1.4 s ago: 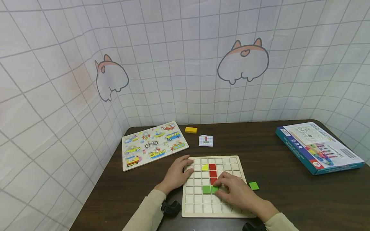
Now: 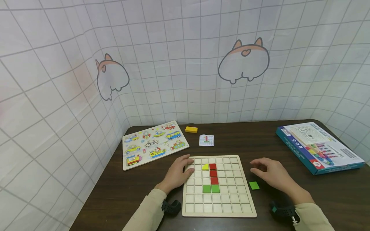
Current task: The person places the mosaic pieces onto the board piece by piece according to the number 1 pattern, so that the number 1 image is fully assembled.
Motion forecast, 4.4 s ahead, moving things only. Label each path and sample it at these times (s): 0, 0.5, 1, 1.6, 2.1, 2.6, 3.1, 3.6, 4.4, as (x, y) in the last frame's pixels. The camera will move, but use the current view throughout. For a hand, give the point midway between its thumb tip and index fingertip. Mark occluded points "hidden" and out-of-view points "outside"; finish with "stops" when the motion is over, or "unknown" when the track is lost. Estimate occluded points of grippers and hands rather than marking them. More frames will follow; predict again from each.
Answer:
green square mosaic tile: (254, 185) (254, 185) (253, 184) (249, 177) (249, 173) (242, 170) (231, 170) (225, 177) (223, 183)
right hand: (247, 165) (250, 175) (249, 180) (246, 175) (246, 171) (239, 167) (229, 169) (222, 176) (220, 180)

